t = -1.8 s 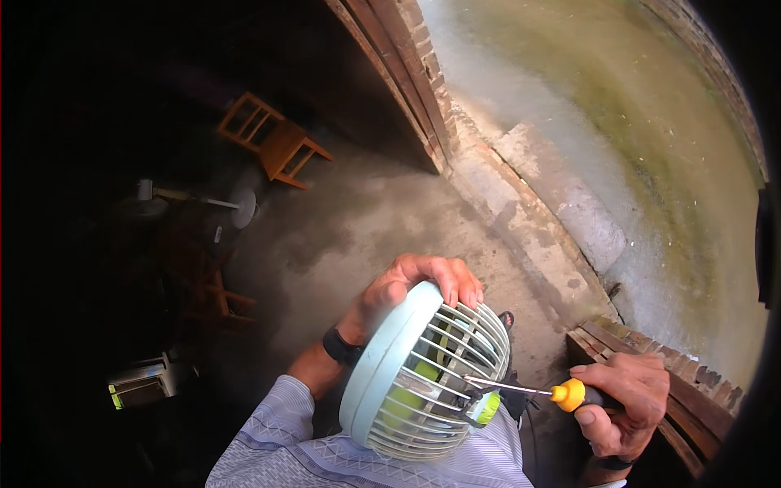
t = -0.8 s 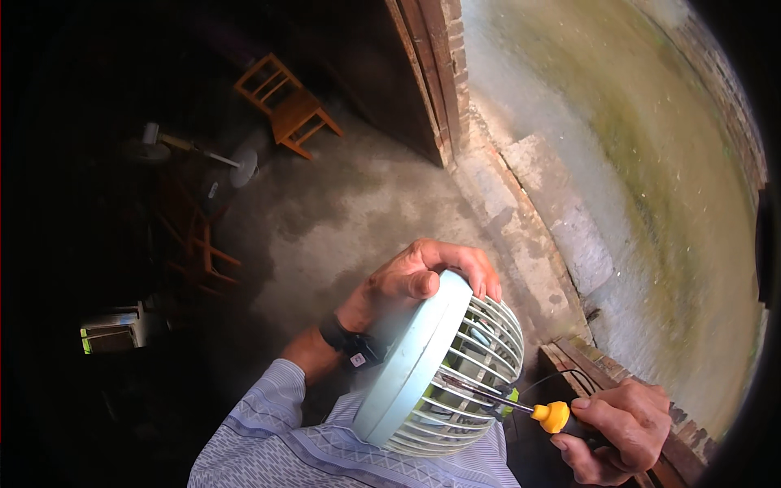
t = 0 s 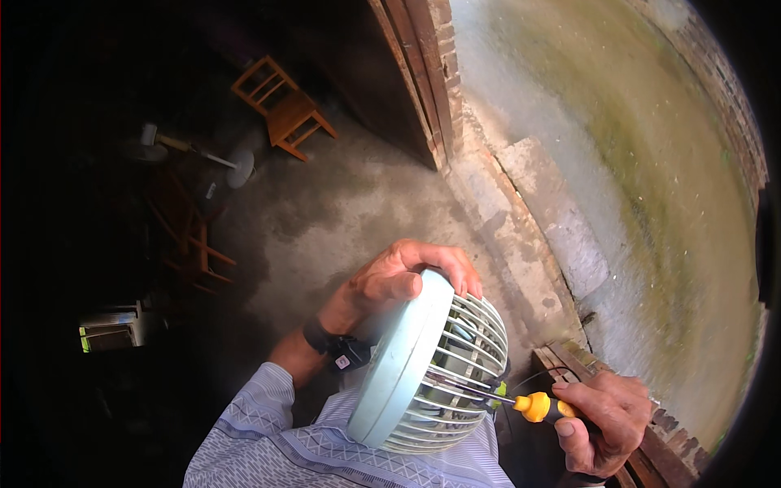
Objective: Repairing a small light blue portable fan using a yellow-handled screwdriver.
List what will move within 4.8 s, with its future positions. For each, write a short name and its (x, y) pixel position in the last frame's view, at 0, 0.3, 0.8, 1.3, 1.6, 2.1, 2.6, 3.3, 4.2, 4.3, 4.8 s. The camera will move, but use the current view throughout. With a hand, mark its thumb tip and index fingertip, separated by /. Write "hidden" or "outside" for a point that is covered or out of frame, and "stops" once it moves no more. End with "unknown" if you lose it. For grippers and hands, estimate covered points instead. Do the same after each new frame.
light blue portable fan: (430, 364) (434, 363) (431, 367) (420, 368) (412, 370) (405, 371) (389, 378) (390, 388) (354, 368) (357, 367) (383, 351)
yellow-handled screwdriver: (532, 406) (531, 401) (533, 398) (532, 401) (535, 405) (523, 400) (514, 399) (522, 333) (463, 280) (459, 268) (382, 225)
left hand: (411, 289)/(459, 299) (413, 288)/(461, 296) (409, 290)/(458, 299) (395, 290)/(452, 299) (386, 291)/(444, 300) (399, 279)/(447, 305) (388, 281)/(437, 311) (410, 299)/(452, 306) (363, 279)/(379, 289) (360, 271)/(376, 285) (350, 262)/(377, 264)
right hand: (547, 425)/(566, 393) (545, 419)/(559, 386) (540, 423)/(569, 383) (528, 433)/(552, 383) (531, 432)/(552, 386) (520, 425)/(536, 384) (514, 421)/(520, 387) (533, 346)/(532, 328) (475, 282)/(467, 288) (462, 274)/(455, 283) (374, 253)/(375, 246)

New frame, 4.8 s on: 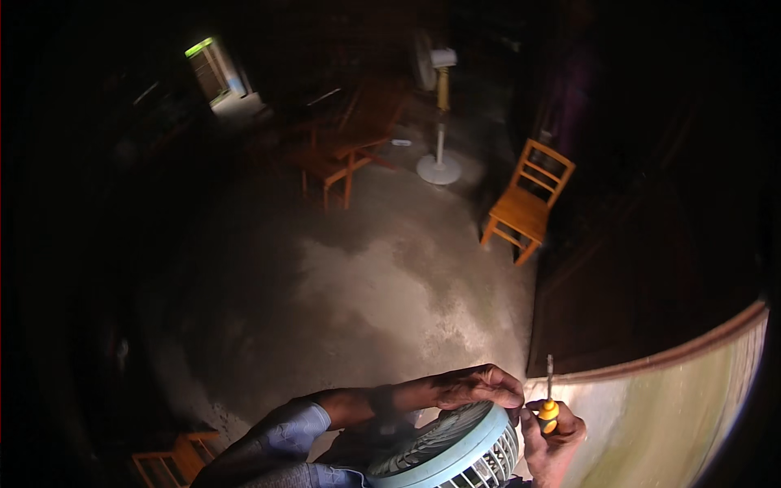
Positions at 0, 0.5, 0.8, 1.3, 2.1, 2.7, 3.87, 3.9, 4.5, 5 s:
light blue portable fan: (454, 454) (466, 414) (419, 357) (306, 230) (255, 141) (238, 125) (261, 108) stops
yellow-handled screwdriver: (549, 410) (500, 338) (419, 287) (348, 156) (315, 144) (313, 117) (348, 107) (349, 107) (346, 104) (305, 114)
left hand: (517, 404)/(516, 417) (478, 350)/(489, 345) (398, 296)/(415, 303) (289, 212)/(301, 217) (251, 140)/(257, 141) (237, 124)/(241, 126) (259, 111)/(261, 113) stops
right hand: (528, 414)/(531, 411) (488, 347)/(495, 345) (415, 295)/(414, 290) (343, 167)/(341, 171) (308, 150)/(312, 152) (309, 120)/(312, 122) (345, 110)/(349, 107) (346, 110)/(350, 108) (342, 105)/(347, 106) (301, 117)/(302, 118)

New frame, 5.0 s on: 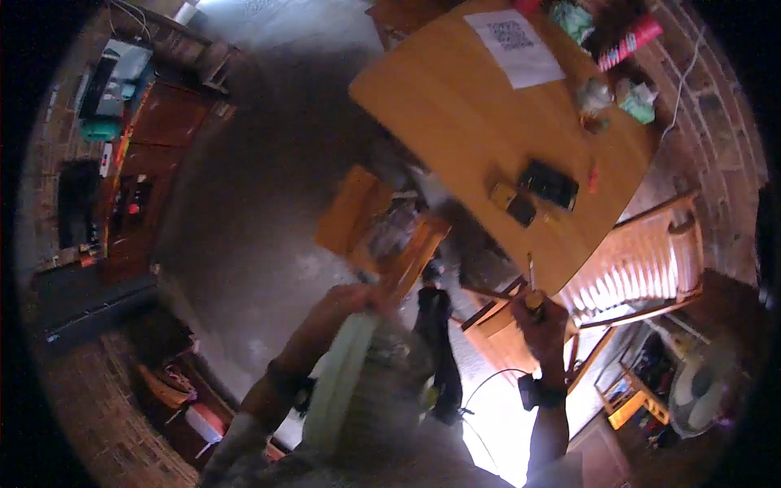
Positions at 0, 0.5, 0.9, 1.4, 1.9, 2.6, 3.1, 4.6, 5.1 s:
light blue portable fan: (366, 388) (387, 432) (413, 480) outside outside outside outside outside outside
yellow-handled screwdriver: (533, 299) (462, 433) outside outside outside outside outside outside outside
left hand: (367, 302)/(384, 317) (425, 379)/(438, 389) (459, 465)/(463, 459) outside outside outside outside outside outside
right hand: (516, 303)/(517, 303) (447, 438)/(453, 409) outside/(448, 468) outside outside outside outside outside outside

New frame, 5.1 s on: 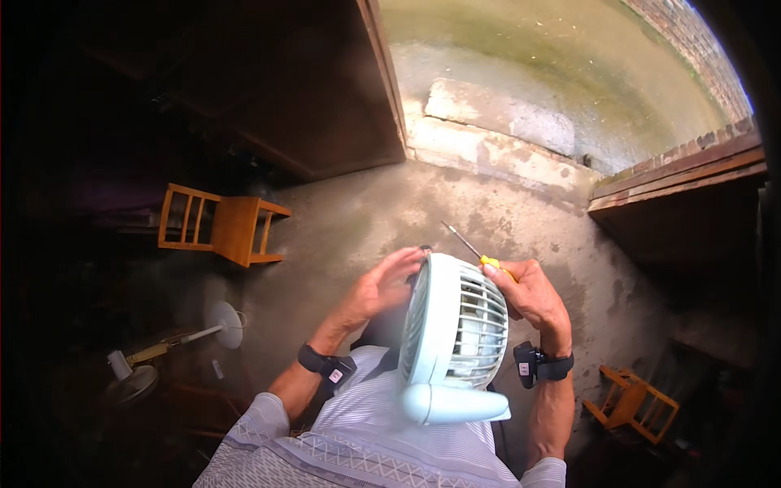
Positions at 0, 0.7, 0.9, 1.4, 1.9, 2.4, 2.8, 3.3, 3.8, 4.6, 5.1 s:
light blue portable fan: (454, 332) (491, 219) (496, 218) (525, 192) (504, 186) (512, 175) (528, 165) (530, 172) (526, 179) (531, 186) (530, 192)
yellow-handled screwdriver: (491, 265) (520, 162) (522, 165) (605, 206) (604, 200) (599, 189) (586, 190) (593, 235) (590, 243) (601, 262) (602, 250)
left hand: (412, 290)/(414, 248) (444, 140)/(470, 161) (453, 149)/(466, 159) (485, 138)/(492, 150) (464, 133)/(465, 146) (466, 123)/(473, 139) (487, 105)/(497, 132) (501, 108)/(518, 138) (499, 141)/(509, 144) (507, 160)/(517, 154) (514, 167)/(524, 154)
right hand: (482, 269)/(476, 281) (514, 170)/(512, 196) (522, 175)/(517, 183) (616, 215)/(590, 192) (633, 198)/(620, 177) (627, 196)/(615, 168) (619, 201)/(598, 176) (616, 241)/(606, 220) (620, 217)/(608, 244) (632, 258)/(618, 277) (631, 228)/(623, 261)

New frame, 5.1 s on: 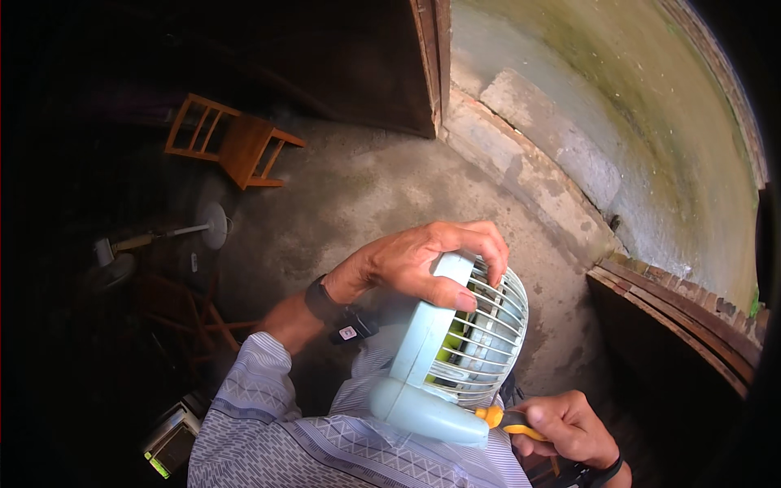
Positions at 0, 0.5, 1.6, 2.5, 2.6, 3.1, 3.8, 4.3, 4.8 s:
light blue portable fan: (458, 342) (446, 335) (436, 345) (427, 359) (426, 360) (415, 359) (417, 353) (417, 355) (424, 349)
yellow-handled screwdriver: (491, 416) (474, 414) (473, 418) (465, 433) (465, 435) (479, 442) (506, 430) (519, 411) (509, 419)
left hand: (459, 312)/(490, 290) (452, 306)/(474, 282) (455, 317)/(474, 292) (429, 335)/(457, 306) (425, 338)/(454, 307) (397, 334)/(429, 303) (393, 328)/(431, 297) (401, 326)/(436, 295) (420, 315)/(450, 288)
right hand: (523, 426)/(504, 432) (493, 448)/(501, 401) (489, 435)/(501, 413) (481, 457)/(492, 431) (482, 459)/(494, 434) (491, 460)/(510, 437) (521, 447)/(534, 419) (530, 428)/(543, 401) (522, 436)/(534, 409)

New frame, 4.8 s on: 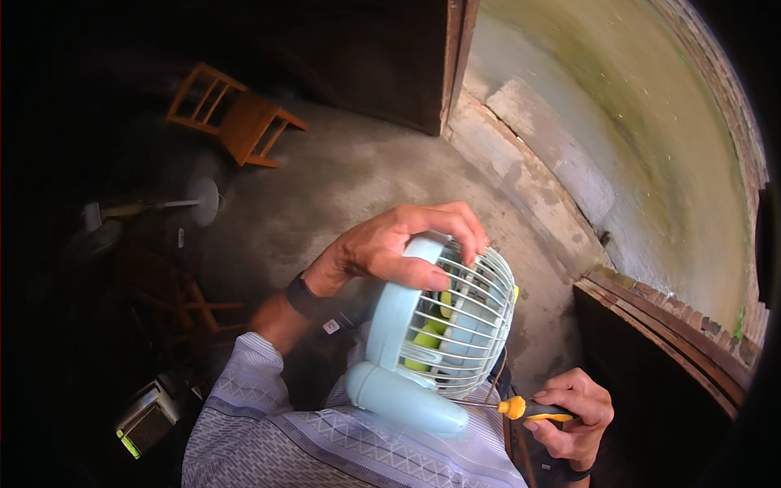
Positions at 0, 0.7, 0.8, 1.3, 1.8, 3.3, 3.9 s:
light blue portable fan: (438, 327) (466, 314) (465, 309) (441, 307) (415, 353) (482, 372) (469, 363)
yellow-handled screwdriver: (512, 407) (543, 400) (516, 383) (510, 283) (500, 235) (563, 398) (534, 387)
left hand: (437, 290)/(467, 266) (481, 258)/(496, 249) (488, 251)/(499, 246) (493, 165)/(511, 226) (463, 222)/(493, 274) (487, 338)/(501, 293) (492, 323)/(505, 289)
right hand: (525, 425)/(537, 397) (517, 421)/(551, 373) (486, 400)/(521, 352) (476, 314)/(506, 286) (473, 287)/(504, 291) (562, 408)/(578, 385) (555, 405)/(547, 398)

